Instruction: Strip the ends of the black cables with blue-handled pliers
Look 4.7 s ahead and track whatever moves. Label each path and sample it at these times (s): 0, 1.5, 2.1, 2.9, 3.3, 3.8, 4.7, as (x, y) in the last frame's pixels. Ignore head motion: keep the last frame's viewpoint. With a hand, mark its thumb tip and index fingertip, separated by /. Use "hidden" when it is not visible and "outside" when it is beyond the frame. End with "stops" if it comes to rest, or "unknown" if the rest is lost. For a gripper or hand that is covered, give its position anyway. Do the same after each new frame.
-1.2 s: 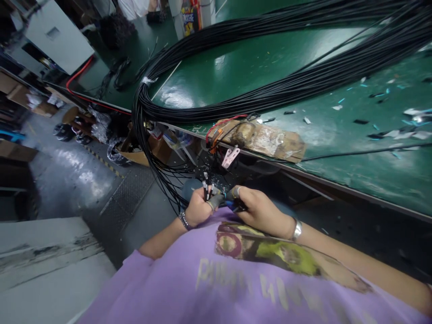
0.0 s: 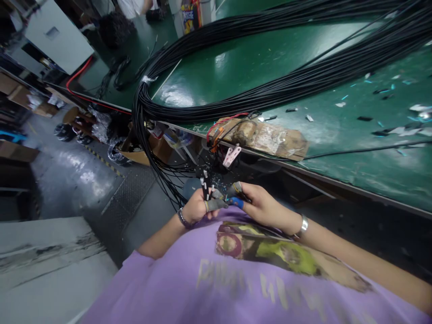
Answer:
blue-handled pliers: (238, 200) (234, 198) (233, 198) (234, 199) (232, 198) (235, 189) (234, 194)
left hand: (226, 202)/(218, 207) (221, 191)/(215, 200) (220, 191)/(216, 200) (229, 198)/(219, 202) (223, 194)/(217, 203) stops
right hand: (227, 199)/(230, 202) (225, 196)/(228, 206) (226, 195)/(229, 205) (224, 197)/(221, 199) (222, 197)/(217, 198) (226, 190)/(231, 194) (225, 195)/(225, 191)

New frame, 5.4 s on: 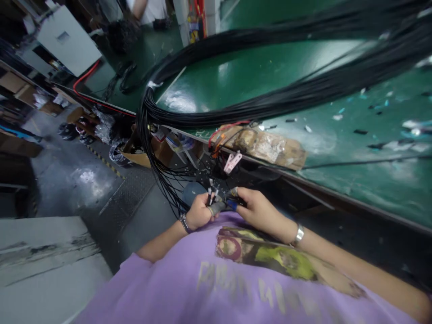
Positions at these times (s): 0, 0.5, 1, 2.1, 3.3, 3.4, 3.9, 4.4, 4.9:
bunch of black cables: (211, 197) (217, 195) (224, 194) (215, 202) (213, 199) (212, 199) (214, 203) (214, 203) (220, 201)
blue-handled pliers: (235, 202) (238, 200) (241, 199) (244, 208) (243, 198) (244, 200) (245, 199) (244, 205) (238, 208)
left hand: (230, 207)/(220, 214) (237, 214)/(230, 204) (233, 204)/(228, 206) (235, 218)/(219, 218) (231, 208)/(218, 214) (230, 208)/(218, 213) (234, 212)/(220, 214) (234, 218)/(220, 217) (227, 212)/(226, 211)

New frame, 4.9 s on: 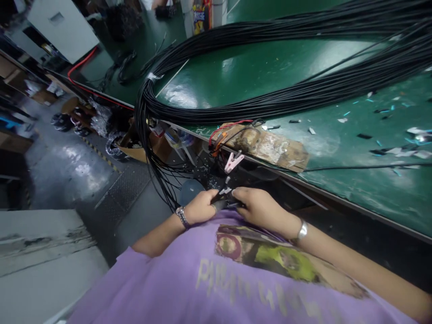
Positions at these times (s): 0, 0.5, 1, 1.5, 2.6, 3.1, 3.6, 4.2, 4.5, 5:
bunch of black cables: (217, 195) (211, 193) (200, 190) (204, 195) (206, 192) (204, 193) (206, 195) (206, 195) (206, 195) (204, 192)
blue-handled pliers: (235, 202) (241, 205) (237, 196) (248, 187) (237, 197) (233, 201) (233, 200) (235, 199) (233, 208) (233, 205)
left hand: (223, 206)/(223, 206) (222, 208)/(213, 208) (218, 196)/(208, 204) (225, 208)/(213, 210) (224, 200)/(214, 206) (220, 202)/(213, 209) (224, 211)/(217, 212) (224, 211)/(215, 212) (224, 211)/(214, 213) (223, 209)/(212, 209)
right hand: (234, 203)/(233, 207) (235, 208)/(242, 209) (229, 195)/(229, 197) (233, 185)/(239, 193) (226, 198)/(231, 201) (225, 199)/(224, 198) (222, 203)/(232, 206) (224, 200)/(231, 206) (231, 207)/(232, 211) (238, 204)/(229, 209)

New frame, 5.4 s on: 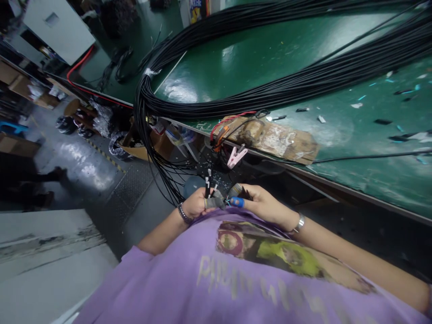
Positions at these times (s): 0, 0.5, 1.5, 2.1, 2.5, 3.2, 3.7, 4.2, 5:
bunch of black cables: (209, 189) (208, 189) (206, 189) (202, 189) (203, 190) (203, 191) (199, 189) (202, 191) (205, 191)
blue-handled pliers: (240, 199) (237, 198) (242, 187) (236, 205) (236, 205) (236, 206) (237, 207) (231, 197) (230, 203)
left hand: (226, 204)/(216, 205) (226, 202)/(216, 205) (225, 202)/(217, 205) (218, 198)/(215, 201) (219, 200)/(213, 204) (221, 199)/(214, 204) (216, 197)/(212, 200) (218, 202)/(216, 204) (220, 203)/(214, 206)
right hand: (228, 201)/(234, 203) (227, 198)/(227, 197) (231, 189)/(239, 198) (227, 203)/(227, 213) (226, 204)/(227, 215) (225, 206)/(230, 214) (227, 206)/(231, 211) (220, 197)/(226, 199) (222, 202)/(222, 203)

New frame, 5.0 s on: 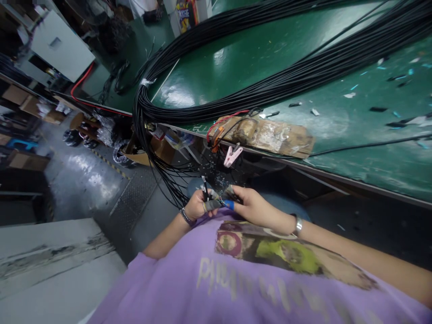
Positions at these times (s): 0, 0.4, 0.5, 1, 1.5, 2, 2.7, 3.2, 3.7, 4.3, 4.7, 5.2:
bunch of black cables: (206, 193) (211, 191) (213, 192) (224, 184) (220, 183) (213, 188) (202, 191) (209, 193) (207, 192) (199, 191) (207, 196) (205, 190)
blue-handled pliers: (231, 202) (235, 202) (236, 204) (238, 192) (239, 186) (239, 192) (260, 181) (234, 202) (236, 206) (247, 188) (236, 204) (258, 177)
left hand: (221, 204)/(216, 207) (230, 208)/(219, 207) (231, 210)/(219, 209) (233, 199)/(231, 196) (230, 194)/(225, 196) (232, 200)/(222, 202) (220, 200)/(215, 205) (228, 206)/(219, 208) (225, 204)/(216, 208) (214, 203)/(210, 205) (225, 211)/(216, 211) (225, 202)/(214, 205)
right hand: (223, 202)/(223, 203) (243, 205)/(238, 209) (236, 206)/(234, 209) (238, 194)/(235, 192) (233, 190)/(236, 190) (230, 197)/(235, 198) (242, 183)/(253, 188) (224, 203)/(232, 205) (244, 206)/(232, 207) (236, 189)/(248, 196) (225, 210)/(235, 208) (243, 182)/(254, 189)

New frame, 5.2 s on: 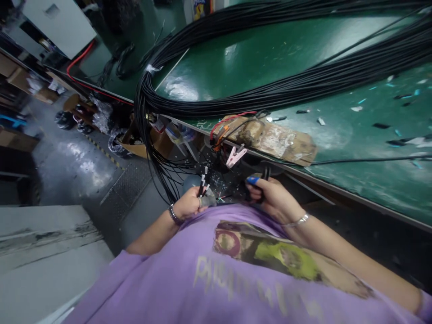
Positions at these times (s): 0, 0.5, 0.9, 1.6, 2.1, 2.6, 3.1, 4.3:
blue-handled pliers: (257, 180) (239, 192) (238, 191) (239, 189) (237, 192) stops
left hand: (222, 201)/(210, 204) (225, 198)/(212, 203) (226, 197)/(215, 201) (224, 198)/(216, 201) (225, 201)/(216, 203) (219, 195)/(211, 200) (223, 199)/(214, 203) (219, 190)/(213, 193)
right hand: (242, 183)/(251, 191) (228, 194)/(232, 195) (226, 191)/(231, 194) (229, 187)/(230, 199) (225, 193)/(226, 197) (236, 196)/(230, 195) (228, 193)/(229, 198) (227, 192)/(227, 188)

